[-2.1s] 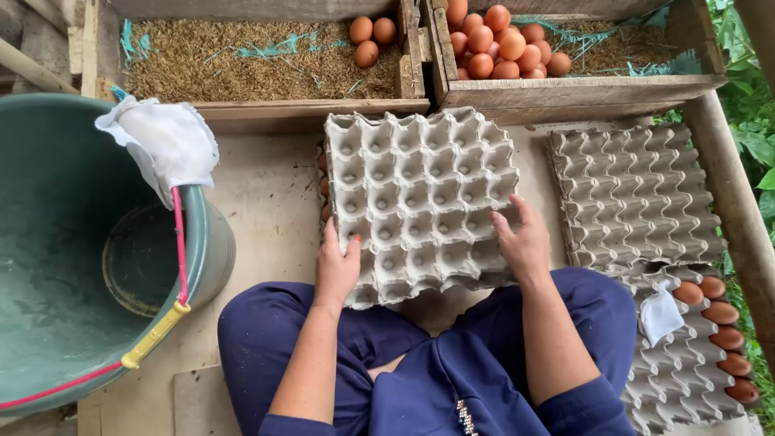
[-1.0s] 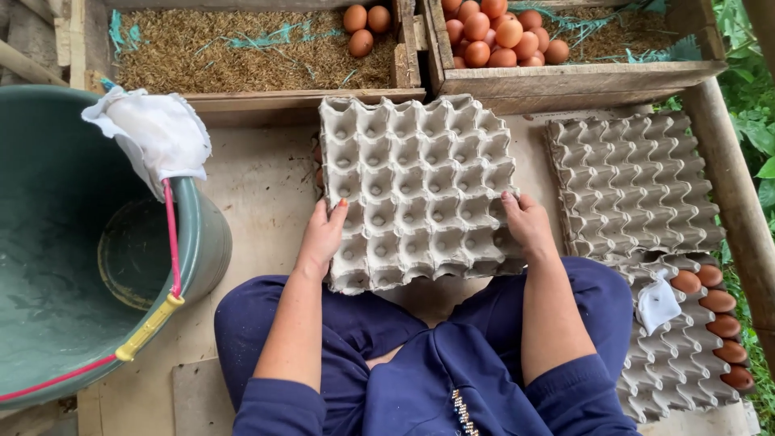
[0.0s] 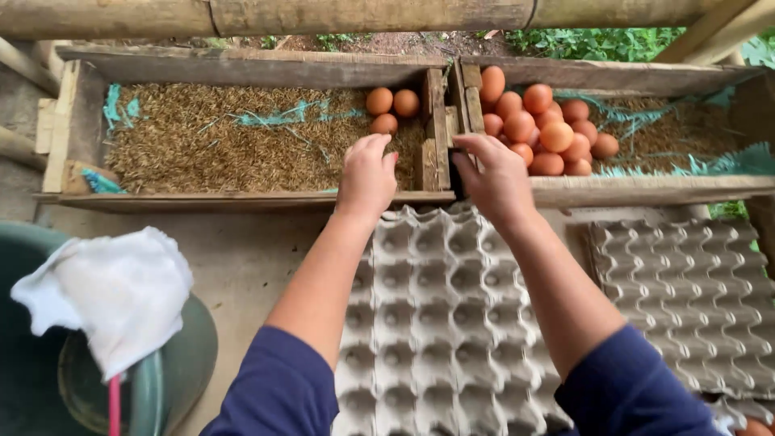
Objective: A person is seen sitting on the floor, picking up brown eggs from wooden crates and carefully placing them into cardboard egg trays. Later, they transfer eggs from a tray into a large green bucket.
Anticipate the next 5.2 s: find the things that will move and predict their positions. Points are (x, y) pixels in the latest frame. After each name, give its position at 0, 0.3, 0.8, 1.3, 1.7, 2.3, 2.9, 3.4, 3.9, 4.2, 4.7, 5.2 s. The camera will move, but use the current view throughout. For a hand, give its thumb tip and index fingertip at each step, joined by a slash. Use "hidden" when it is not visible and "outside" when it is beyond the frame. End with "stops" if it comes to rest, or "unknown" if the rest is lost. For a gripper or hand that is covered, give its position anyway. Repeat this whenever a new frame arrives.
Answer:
brown egg: (384, 125) (379, 119) (371, 109) (339, 233) (350, 241) stops
brown egg: (406, 103) (401, 98) (393, 91) (383, 225) (384, 242) stops
brown egg: (379, 102) (379, 102) (379, 102) (379, 102) (379, 102) (379, 102) (382, 91) (373, 72) (425, 239) (431, 251) (425, 247) (425, 247)
brown egg: (492, 84) (492, 84) (492, 84) (492, 84) (492, 84) (492, 84) (490, 72) (493, 60) (470, 219) (464, 251) stops
left hand: (396, 157)/(391, 138) (391, 145)/(383, 135) (376, 122)/(365, 82) (358, 248)/(333, 214) (367, 253)/(350, 223) (349, 225)/(337, 231) (374, 104)/(388, 80) (385, 83)/(376, 55) (429, 256)/(434, 223) (435, 266)/(434, 238) (403, 373)/(370, 327) (352, 378)/(335, 336)
right hand: (453, 157)/(450, 138) (405, 131)/(396, 100) (401, 106)/(388, 76) (385, 246)/(373, 203) (386, 258)/(380, 230) (399, 217)/(403, 194) (483, 85)/(493, 56) (488, 78)/(492, 46) (466, 245)/(468, 198) (470, 272)/(452, 244) (463, 296)/(453, 272) (428, 319)/(430, 297)

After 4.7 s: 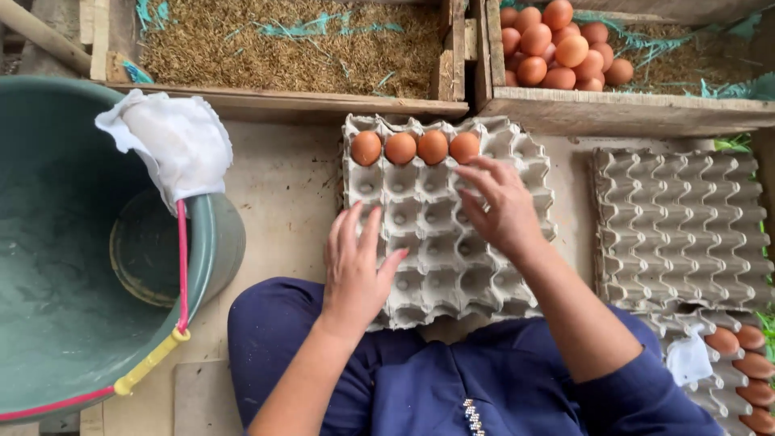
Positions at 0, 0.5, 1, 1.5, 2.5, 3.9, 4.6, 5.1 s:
light brown egg: (572, 50) (572, 50) (572, 50) (572, 50) (549, 75) (490, 173) (479, 167) (479, 167)
brown egg: (532, 70) (532, 70) (532, 70) (532, 70) (532, 70) (532, 70) (532, 70) (509, 64)
left hand: (406, 252)/(379, 208) (362, 268)/(347, 233) (372, 267)/(345, 235) (364, 265)/(351, 236) (350, 269)/(334, 239) (346, 102)/(324, 120) (340, 95)/(336, 98) (356, 105)/(338, 101)
right hand: (462, 194)/(453, 168) (430, 222)/(432, 201) (427, 220)/(431, 204) (426, 222)/(430, 203) (553, 97)/(553, 82) (493, 175)/(488, 142) (495, 90)/(505, 64) (508, 72)/(519, 54)

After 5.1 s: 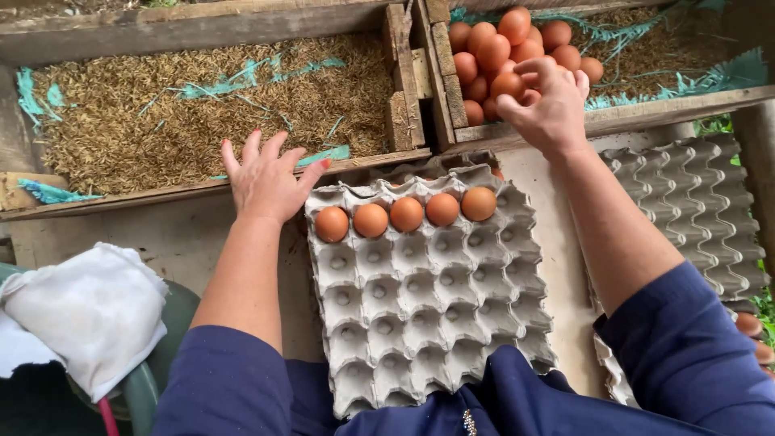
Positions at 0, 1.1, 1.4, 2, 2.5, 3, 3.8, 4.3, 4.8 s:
brown egg: (507, 87) (519, 202) (520, 202) (525, 218) stops
brown egg: hidden hidden hidden (507, 45) (482, 128) (359, 300) hidden hidden hidden
brown egg: (535, 106) (535, 106) (535, 106) (536, 106) (528, 129) (394, 274) (370, 273) stops
brown egg: hidden hidden hidden hidden hidden (481, 74) (481, 74) (478, 125) (475, 198)
brown egg: hidden (562, 82) (562, 82) (562, 82) (562, 82) (562, 82) (563, 93) (560, 86) (503, 197)
left hand: (326, 162)/(302, 153) (319, 154)/(296, 149) (333, 137)/(319, 121) (503, 78)/(518, 32) (500, 154)/(489, 98) (369, 316)/(363, 287) (492, 111)/(501, 81) (485, 76)/(502, 54) (489, 228)/(493, 178)
right hand: (508, 100)/(521, 74) (525, 225)/(518, 188) (528, 225)/(518, 191) (537, 115)/(546, 89) (542, 152)/(555, 100) (409, 313)/(392, 295) (565, 114)/(585, 77) (574, 98)/(585, 60) (547, 234)/(542, 176)

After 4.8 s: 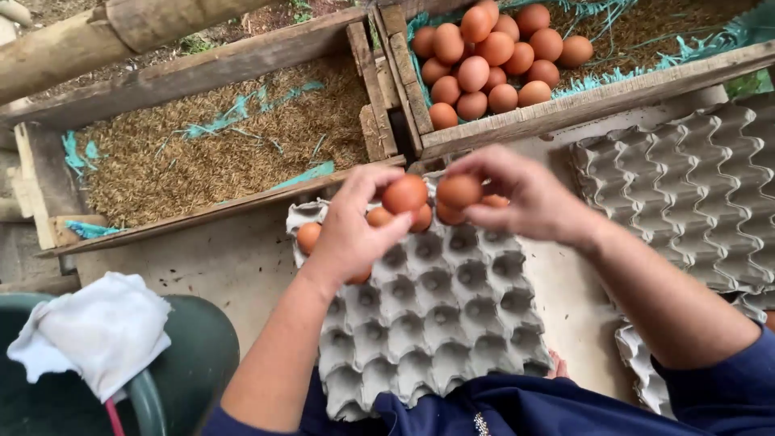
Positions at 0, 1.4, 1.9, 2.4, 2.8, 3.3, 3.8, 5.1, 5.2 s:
brown egg: (404, 194) (397, 279) stops
brown egg: (459, 190) (432, 272) stops
brown egg: (476, 23) hidden (487, 24) (447, 246) (462, 259) (469, 270) stops
brown egg: (495, 47) (498, 49) (507, 36) (495, 232) (492, 251) (506, 260) stops
brown egg: (442, 116) (442, 116) (442, 116) (442, 116) (442, 116) (442, 116) (442, 101) (343, 341) (346, 335)
brown egg: (473, 74) (473, 74) (473, 74) (473, 74) (473, 74) (473, 74) (465, 91) (384, 327) (379, 332)
left hand: (411, 217)/(401, 173) (491, 34)/(496, 21) (491, 36)/outside (452, 265)/(457, 230) (464, 278)/(468, 255) (482, 198)/(461, 209) (443, 124)/(444, 117) (354, 363)/(331, 340) (356, 358)/(336, 336)
right hand: (467, 216)/(449, 164) (521, 73)/(517, 29) (517, 47)/(529, 27) (501, 253)/(496, 214) (503, 267)/(492, 246) (506, 201)/(503, 181) (486, 104)/(468, 66) (384, 361)/(357, 339) (378, 362)/(354, 344)

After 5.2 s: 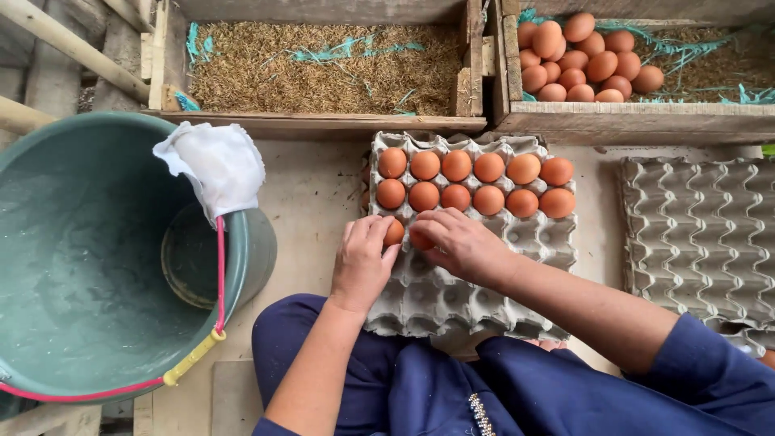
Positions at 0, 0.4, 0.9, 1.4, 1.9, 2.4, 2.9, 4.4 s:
brown egg: (546, 39) (546, 39) (546, 39) (560, 27) (515, 88) (448, 229) hidden (453, 237)
brown egg: (580, 94) (580, 94) (580, 94) (577, 96) (578, 107) (481, 237) (478, 235) (486, 241)
brown egg: (579, 27) (579, 27) (579, 27) (579, 27) (579, 27) (579, 27) (579, 27) (564, 54)
brown egg: hidden hidden hidden hidden (618, 77) (618, 77) (618, 77) (644, 2)
left hand: (399, 249)/(392, 219) (408, 231)/(396, 206) (535, 58)/(548, 26) (553, 32)/(558, 24) (533, 97)/(519, 59) (457, 245)/(461, 211) (454, 256)/(469, 216) (570, 59)/(570, 24)
right hand: (425, 248)/(411, 224) (422, 244)/(414, 221) (590, 73)/(599, 51) (576, 100)/(584, 81) (612, 91)/(600, 67) (480, 246)/(473, 225) (487, 237)/(477, 220) (650, 5)/outside

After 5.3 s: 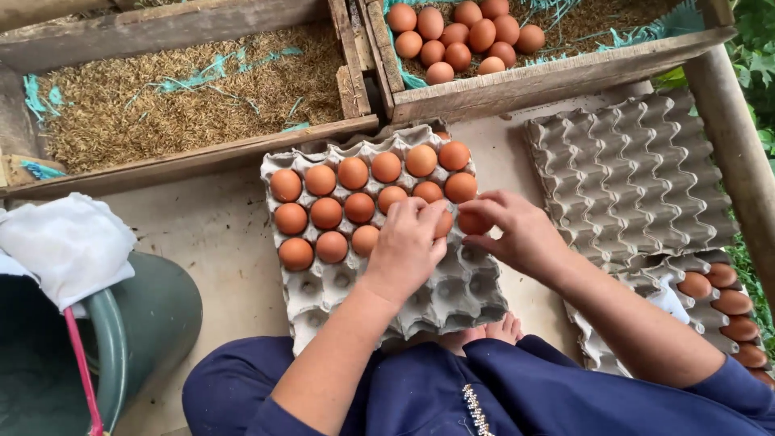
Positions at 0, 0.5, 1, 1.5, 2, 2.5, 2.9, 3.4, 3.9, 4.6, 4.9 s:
brown egg: (440, 74) (440, 74) (440, 74) (447, 73) (425, 47) (300, 281) (307, 298) hidden hidden (310, 295) (310, 295)
light brown egg: (490, 67) (490, 67) (490, 67) (489, 64) (493, 36) (366, 262) (335, 296) (344, 290) stops
brown egg: (408, 45) (408, 45) (408, 45) (408, 45) (408, 45) (408, 45) (408, 45) (408, 45) (415, 32) (427, 10) (387, 140)
brown egg: (457, 56) (457, 56) (457, 56) (457, 56) (457, 56) (457, 56) (457, 56) (457, 56) (466, 49) (490, 1) (479, 128)
left hand: (442, 239)/(445, 203) (448, 228)/(452, 216) (469, 89)/(444, 98) (447, 88)/(446, 68) (443, 52)/(423, 20) (315, 298)/(286, 267) (319, 315)/(307, 288) (370, 205)/(361, 179) (429, 29)/(429, 31) (437, 16)/outside (387, 158)/(386, 115)
right hand: (466, 241)/(462, 207) (475, 242)/(459, 215) (516, 81)/(517, 69) (480, 73)/(484, 57) (508, 36)/(500, 3) (364, 286)/(342, 241) (336, 313)/(316, 292) (405, 139)/(397, 120) (466, 62)/(472, 32) outside (491, 141)/(473, 94)

